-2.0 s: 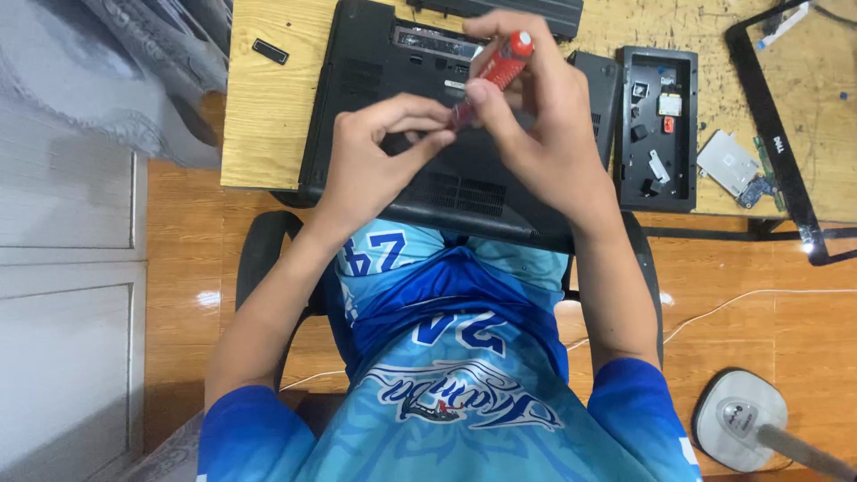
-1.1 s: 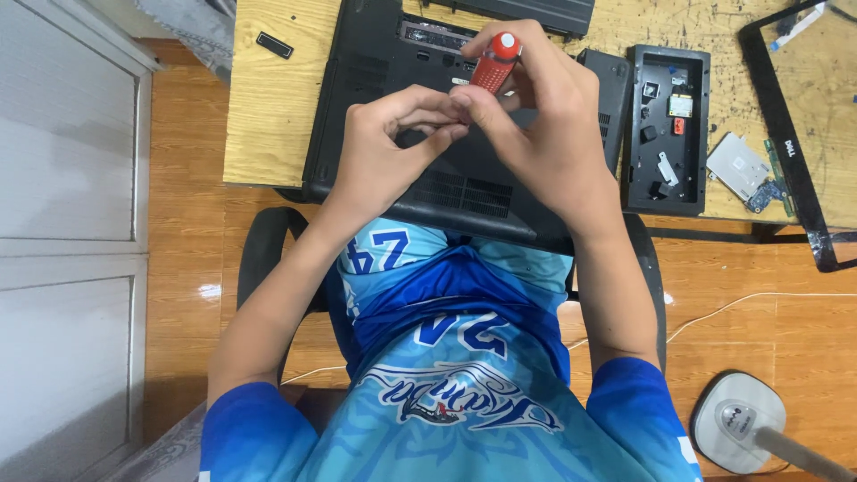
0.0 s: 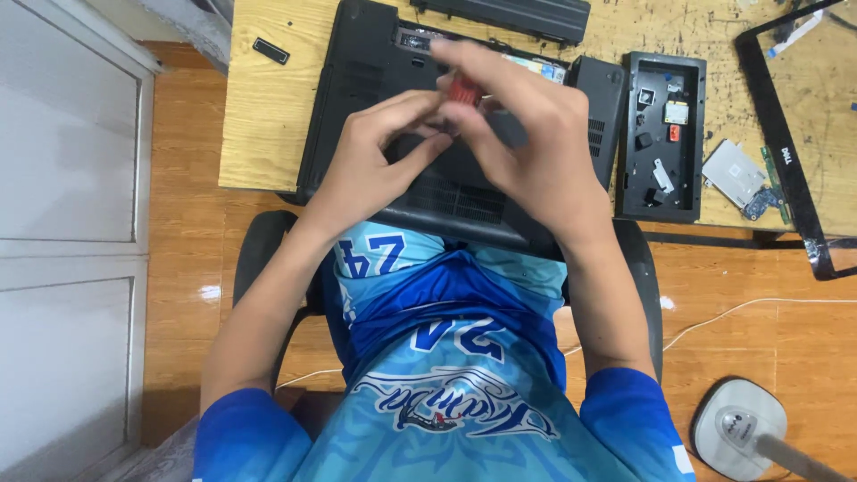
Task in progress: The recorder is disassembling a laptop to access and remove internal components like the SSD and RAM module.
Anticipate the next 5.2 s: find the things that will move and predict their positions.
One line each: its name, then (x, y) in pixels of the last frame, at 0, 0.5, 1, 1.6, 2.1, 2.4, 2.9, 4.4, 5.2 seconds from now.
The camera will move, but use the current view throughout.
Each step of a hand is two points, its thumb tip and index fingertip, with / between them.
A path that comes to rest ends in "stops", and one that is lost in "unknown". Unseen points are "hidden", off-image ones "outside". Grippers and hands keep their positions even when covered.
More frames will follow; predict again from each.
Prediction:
red-handled screwdriver: (461, 96) (458, 109) (443, 91) (448, 93) (451, 95) (444, 97) hidden (453, 101) (451, 122)
left hand: (446, 141)/(454, 101) (458, 140)/(452, 103) (451, 142)/(465, 100) (415, 155)/(439, 134) (433, 160)/(440, 133) (434, 154)/(437, 125) (425, 150)/(440, 117) (429, 151)/(442, 111) (426, 157)/(429, 142)
right hand: (451, 107)/(444, 41) (442, 145)/(426, 62) (436, 111)/(447, 21) (452, 109)/(434, 35) (417, 100)/(452, 79) (418, 99)/(456, 63) (435, 93)/(445, 53) (446, 108)/(451, 70) (435, 137)/(447, 86)

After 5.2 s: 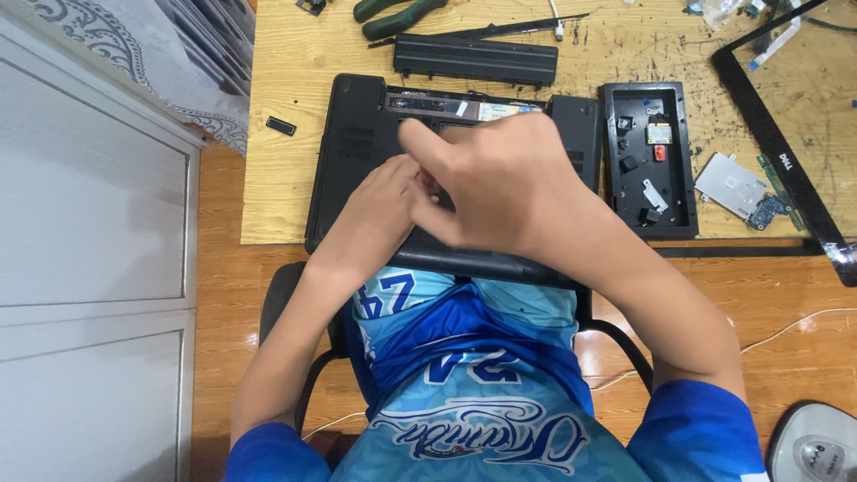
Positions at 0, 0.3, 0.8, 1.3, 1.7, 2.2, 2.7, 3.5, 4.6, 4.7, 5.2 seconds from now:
red-handled screwdriver: (428, 179) (435, 160) (430, 170) (429, 172) (428, 173) (426, 175) (550, 154) (741, 122) (692, 75) (720, 69) (670, 60)
black laptop: (455, 179) (455, 179) (455, 179) (455, 179) (455, 179) (455, 179) (455, 179) (455, 179) (455, 179) (455, 179) (473, 178)
laptop bottom cover: (454, 193) (454, 193) (454, 193) (454, 193) (454, 193) (454, 193) (454, 193) (454, 193) (454, 193) (454, 193) (471, 186)
left hand: (424, 206)/(425, 193) (425, 201)/(431, 175) (426, 203)/(429, 185) (431, 202)/(436, 181) (423, 205)/(431, 176) (422, 206)/(420, 194) (429, 200)/(422, 177) (630, 181)/(643, 172) (607, 198)/(609, 187) (631, 197)/(655, 183) (367, 120)/(336, 81)
right hand: (417, 193)/(420, 151) (418, 159)/(429, 122) (425, 187)/(426, 142) (412, 161)/(425, 143) (417, 160)/(417, 133) (415, 184)/(392, 135) (406, 165)/(400, 125) (816, 99)/(824, 88) (758, 66)/(776, 47) (792, 64)/(828, 35) (718, 57)/(739, 25)

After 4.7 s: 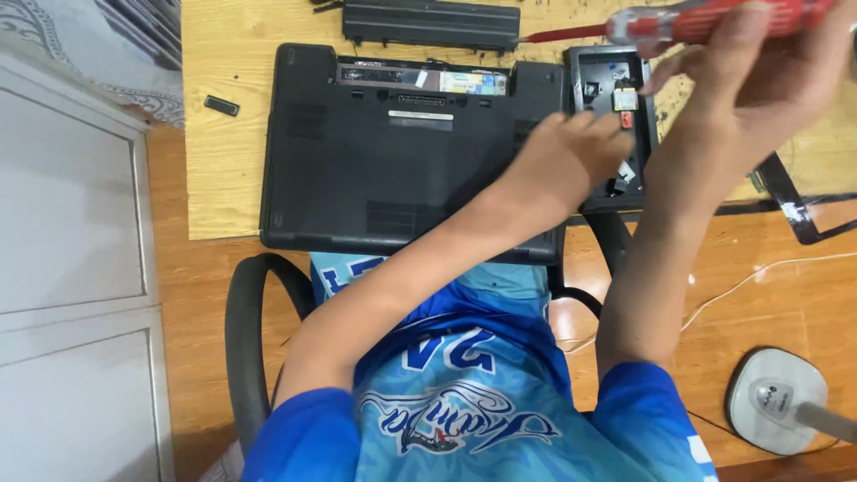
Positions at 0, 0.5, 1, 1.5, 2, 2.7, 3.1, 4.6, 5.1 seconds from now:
red-handled screwdriver: (676, 24) (623, 15) (308, 14) (314, 5) (298, 7) (312, 2) (312, 9) (259, 12) (263, 38)
black laptop: (415, 154) (429, 159) (411, 149) (397, 153) stops
left hand: (592, 165)/(616, 150) (306, 97)/(265, 53) (311, 144)/(269, 93) (228, 103)/(176, 78) (210, 109)/(195, 96) (233, 112)/(183, 90) (274, 84)/(265, 44) (279, 66)/(273, 44) (278, 75)/(273, 59)
right hand: (750, 15)/outside (673, 10)/outside outside outside (298, 6)/outside (307, 10)/outside (304, 16)/outside (257, 24)/(269, 14) outside/(254, 6)

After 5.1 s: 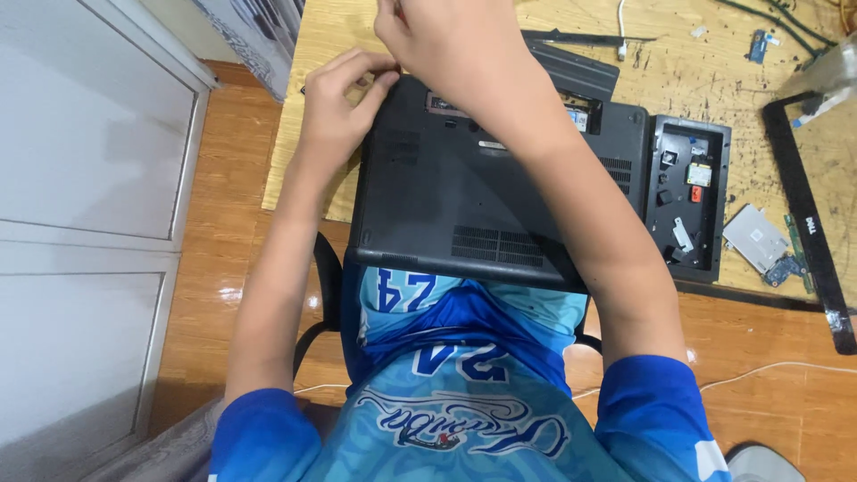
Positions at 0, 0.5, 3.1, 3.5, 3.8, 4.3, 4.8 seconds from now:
red-handled screwdriver: (400, 42) (395, 65) hidden (401, 24) hidden hidden hidden
left hand: (394, 76)/(394, 61) (390, 79)/(388, 66) (395, 99)/(389, 51) (389, 94)/(389, 56) (385, 90)/(387, 61) (395, 92)/(391, 78) (397, 98)/(389, 84)
right hand: (398, 1)/(404, 11) (356, 9)/outside unknown

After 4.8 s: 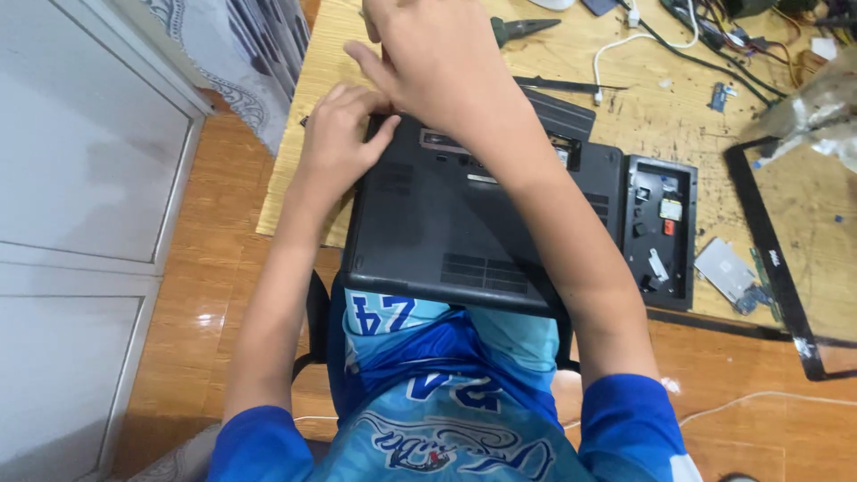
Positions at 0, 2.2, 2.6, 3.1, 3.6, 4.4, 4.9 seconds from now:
red-handled screwdriver: hidden hidden (387, 40) (387, 56) hidden hidden (427, 36)
left hand: (394, 120)/(387, 107) (394, 112)/(386, 99) (396, 109)/(390, 92) (396, 114)/(388, 98) (394, 112)/(384, 100) (396, 116)/(385, 98) (426, 107)/(404, 100)

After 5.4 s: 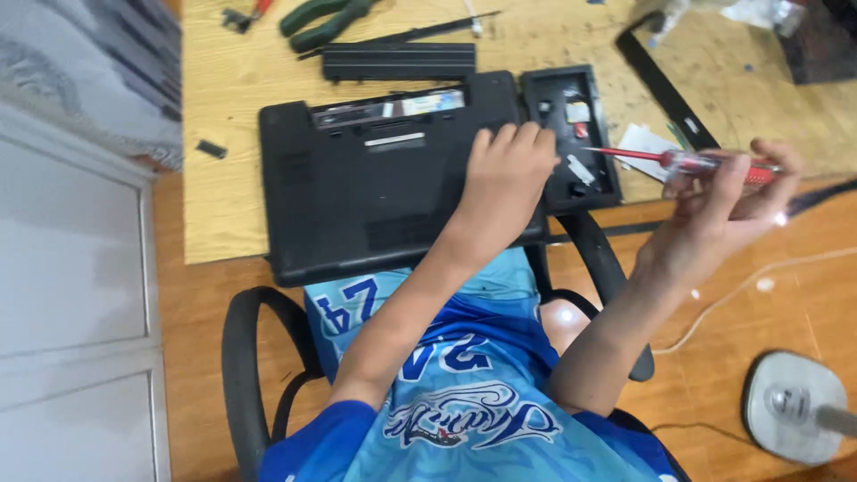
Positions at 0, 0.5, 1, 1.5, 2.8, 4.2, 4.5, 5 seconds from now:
red-handled screwdriver: (690, 162) (589, 219) (613, 304) (617, 176) (813, 286) (443, 109) (412, 91) (416, 89)
laptop bottom cover: (402, 189) (402, 189) (396, 181) (402, 166) outside stops
left hand: (548, 160)/(541, 149) (451, 144)/(422, 101) (393, 154)/(363, 116) (393, 120)/(359, 104) (419, 164)/(459, 119) (386, 208)/(360, 150) (379, 201)/(368, 151) (378, 198)/(368, 148)
right hand: (738, 153)/(755, 148) (606, 200)/(603, 174) (654, 285)/(626, 283) (639, 203)/(646, 188) (830, 325)/(794, 282) (438, 110)/(436, 106) (410, 83)/(409, 74) (412, 79)/(414, 69)

